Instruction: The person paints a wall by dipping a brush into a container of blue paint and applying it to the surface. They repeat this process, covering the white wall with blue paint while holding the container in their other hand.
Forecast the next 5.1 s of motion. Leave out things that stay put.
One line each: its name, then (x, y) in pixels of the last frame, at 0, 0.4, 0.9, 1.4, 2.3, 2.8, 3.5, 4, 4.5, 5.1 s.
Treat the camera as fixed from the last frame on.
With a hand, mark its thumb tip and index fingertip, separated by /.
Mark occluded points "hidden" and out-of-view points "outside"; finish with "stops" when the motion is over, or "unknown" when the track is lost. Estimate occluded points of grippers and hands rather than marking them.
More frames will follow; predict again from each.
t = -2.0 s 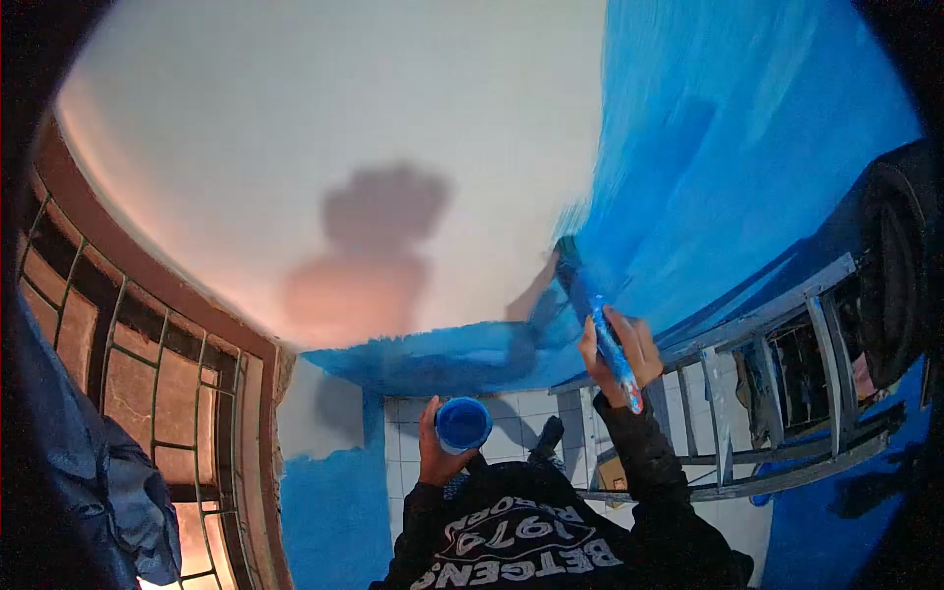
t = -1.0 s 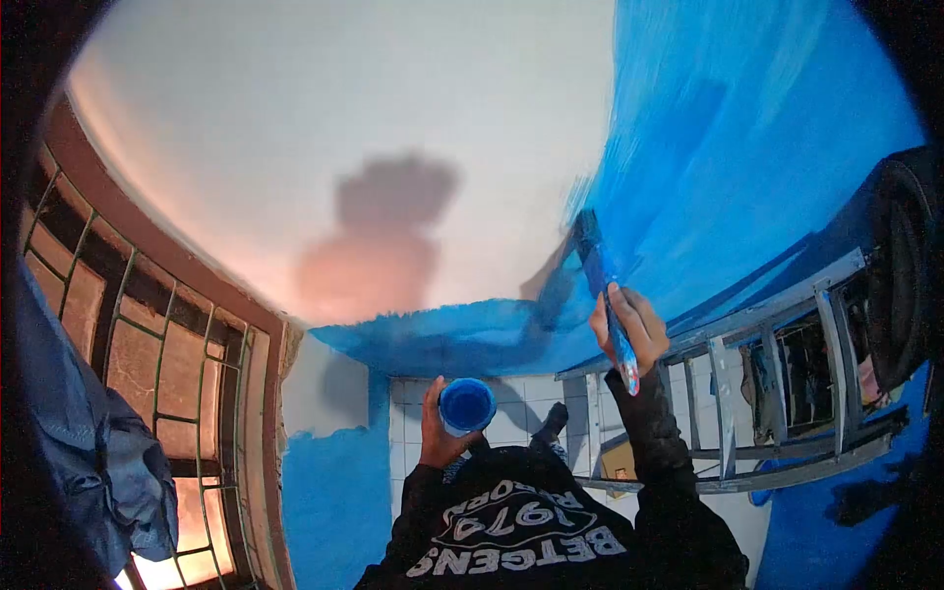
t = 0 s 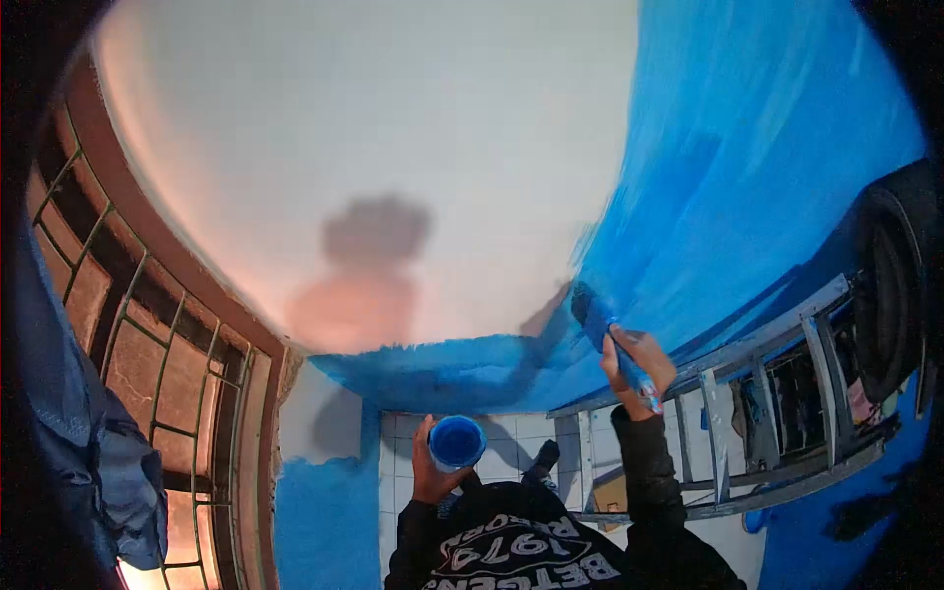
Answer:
small blue paint container: (456, 442) (462, 446) (453, 444) (458, 446) (464, 434) (455, 415) (442, 410) (449, 413) (449, 419) (449, 428)
blue paintbrush: (611, 342) (722, 240) (724, 211) (629, 261) (682, 292) (504, 422) (454, 413) (484, 413) (487, 421) (479, 453)
left hand: (474, 463)/(427, 417) (479, 471)/(436, 420) (470, 468)/(426, 419) (474, 466)/(427, 420) (478, 458)/(435, 407) (473, 444)/(418, 384) (459, 436)/(421, 383) (463, 440)/(417, 387) (462, 446)/(414, 392) (467, 456)/(416, 399)
right hand: (609, 344)/(622, 324) (717, 242)/(748, 219) (707, 215)/(701, 180) (635, 284)/(627, 259) (679, 320)/(700, 291) (494, 432)/(495, 409) (448, 420)/(451, 403) (464, 418)/(476, 409) (478, 423)/(487, 409) (485, 454)/(460, 441)

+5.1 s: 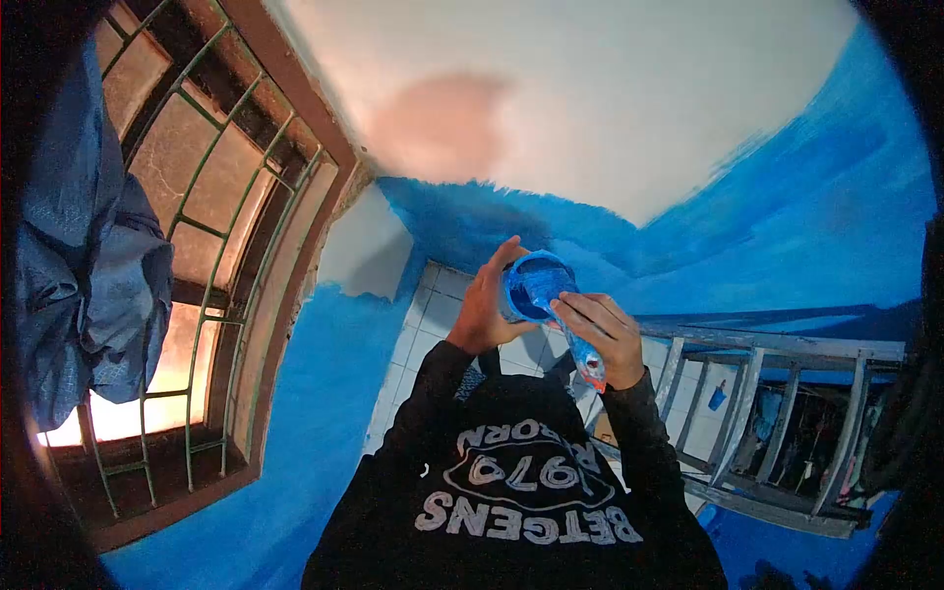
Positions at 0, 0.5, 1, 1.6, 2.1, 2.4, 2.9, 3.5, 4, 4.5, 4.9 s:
blue paintbrush: (568, 324) (616, 314) (595, 303) (593, 304) (594, 280) (592, 277) (604, 289) (592, 300) (600, 293) (605, 300) (604, 304)
left hand: (538, 325)/(512, 240) (536, 318)/(497, 232) (534, 316)/(505, 231) (535, 314)/(523, 235) (541, 312)/(539, 241) (543, 316)/(539, 246) (542, 313)/(523, 235) (540, 313)/(526, 235) (542, 316)/(519, 235) (546, 319)/(531, 243) (543, 321)/(531, 246)
right hand: (569, 329)/(555, 303) (600, 320)/(613, 297) (618, 301)/(611, 299) (613, 303)/(611, 299) (577, 278)/(588, 275) (580, 276)/(584, 274) (626, 283)/(617, 291) (605, 299)/(598, 304) (610, 289)/(613, 288) (609, 295)/(615, 294) (612, 299)/(616, 301)

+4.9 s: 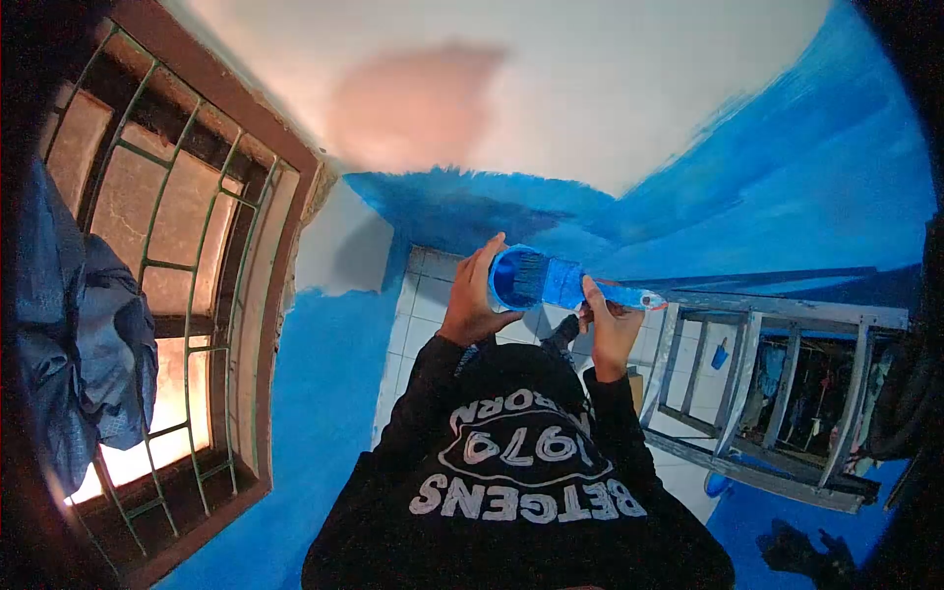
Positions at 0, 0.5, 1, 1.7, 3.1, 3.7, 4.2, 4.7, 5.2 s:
small blue paint container: (516, 279) (519, 282) (521, 290) (525, 299) (526, 297) (527, 301) (517, 301) stops
blue paintbrush: (583, 288) (590, 294) (588, 303) (591, 312) (633, 232) (673, 213) (614, 230) (605, 236) (691, 234)
left hand: (521, 310)/(497, 234) (526, 318)/(493, 232) (526, 322)/(498, 243) (531, 331)/(502, 253) (538, 325)/(494, 248) (538, 328)/(498, 253) (530, 328)/(490, 256) stops
right hand: (590, 282)/(595, 283) (594, 288)/(603, 287) (596, 300)/(597, 304) (596, 310)/(598, 316) (638, 233)/(641, 219) (672, 216)/(677, 182) (623, 243)/(609, 222) (617, 251)/(607, 221) (695, 239)/(701, 207)

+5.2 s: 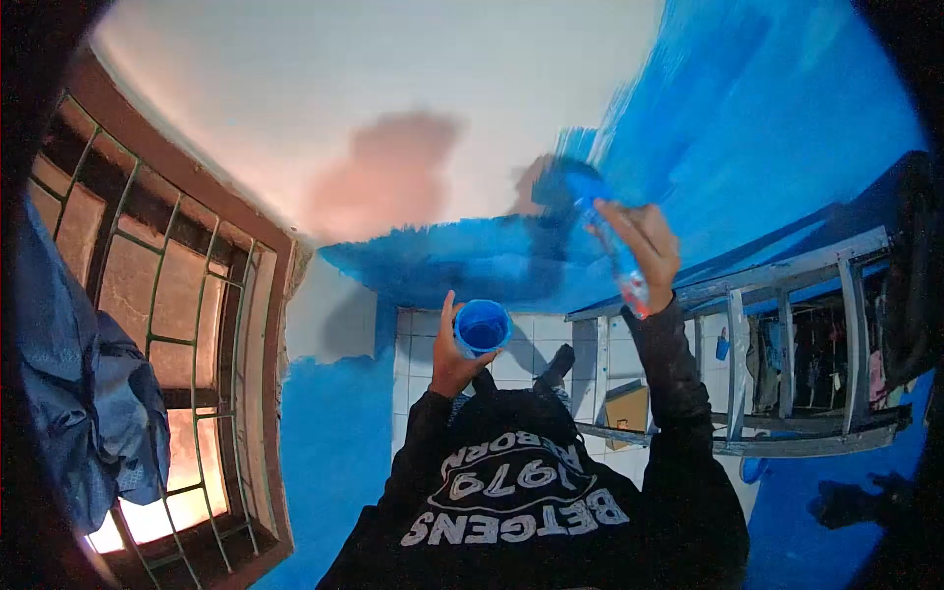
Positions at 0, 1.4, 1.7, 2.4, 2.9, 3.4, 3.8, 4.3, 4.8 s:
small blue paint container: (482, 329) (468, 307) (468, 305) (463, 308) (462, 310) (462, 313) (464, 314) (472, 314) (458, 314)
blue paintbrush: (605, 229) (560, 254) (602, 201) (543, 256) (609, 203) (533, 276) (572, 223) (536, 237) (546, 261)
left hand: (502, 352)/(448, 292) (486, 329)/(435, 274) (486, 328)/(438, 272) (483, 330)/(431, 276) (481, 330)/(432, 276) (482, 334)/(432, 280) (484, 336)/(434, 281) (489, 338)/(440, 279) (479, 337)/(426, 284)
right hand: (614, 233)/(603, 201) (575, 265)/(558, 244) (606, 216)/(597, 178) (557, 265)/(539, 240) (606, 210)/(598, 180) (546, 290)/(528, 263) (582, 231)/(569, 196) (544, 251)/(531, 221) (559, 265)/(540, 240)

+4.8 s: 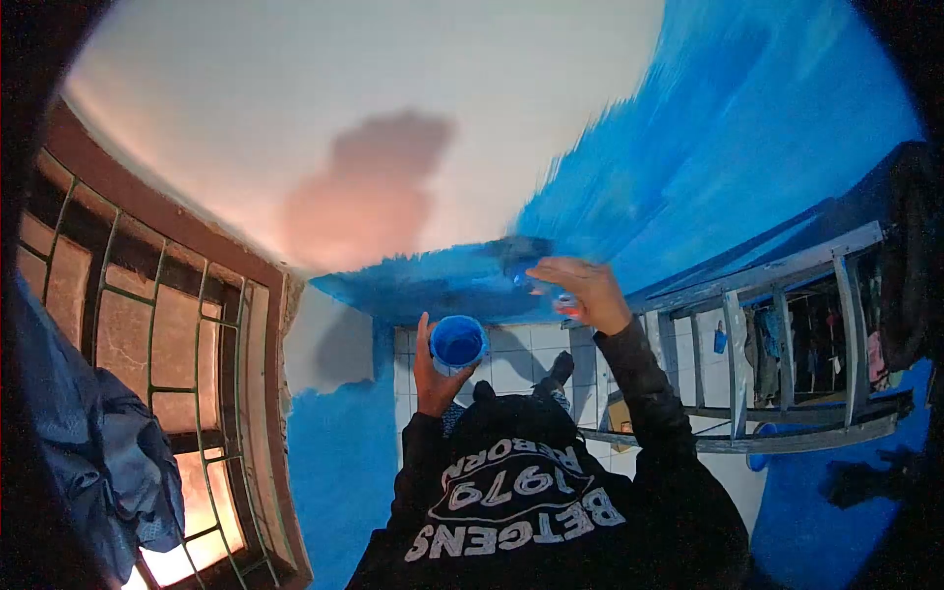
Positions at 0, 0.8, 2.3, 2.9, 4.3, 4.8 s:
blue paintbrush: (543, 289) (610, 213) (692, 173) (562, 281) (785, 183) (771, 175)
right hand: (556, 291)/(536, 269) (609, 227)/(605, 194) (661, 165)/(678, 133) (569, 295)/(561, 275) (781, 172)/(797, 165) (767, 167)/(780, 156)

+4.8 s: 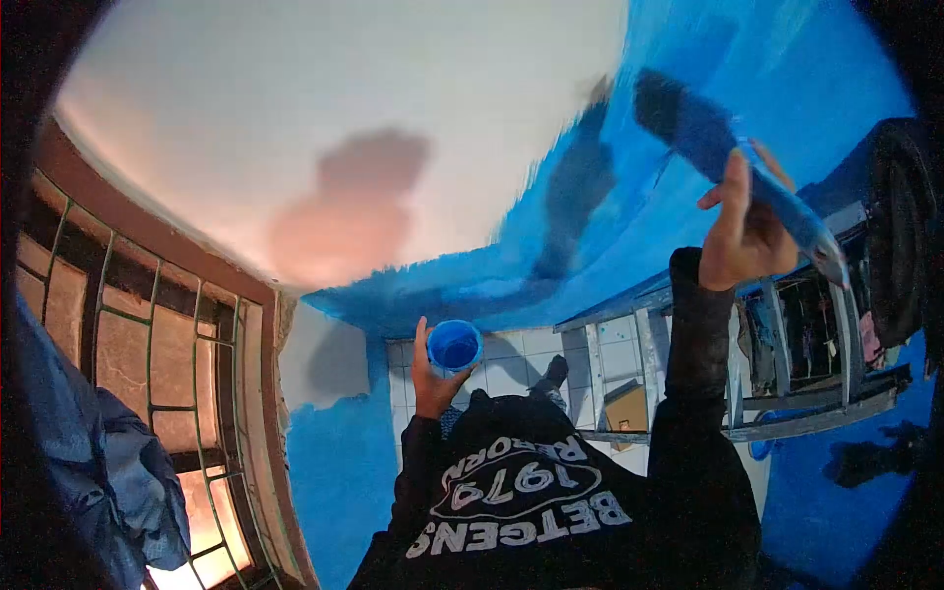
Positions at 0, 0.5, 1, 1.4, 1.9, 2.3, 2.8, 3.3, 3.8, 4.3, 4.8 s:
blue paintbrush: (740, 164) (716, 120) (650, 214) (692, 127) (612, 186) (644, 202) (675, 135) (652, 183) (645, 144) (621, 216) (721, 107)
right hand: (735, 156)/(749, 145) (707, 113)/(731, 108) (637, 205)/(663, 195) (668, 119)/(670, 90) (623, 208)/(606, 176) (650, 205)/(632, 170) (682, 152)/(687, 110) (660, 194)/(640, 156) (655, 154)/(649, 117) (609, 222)/(617, 194) (719, 109)/(722, 90)

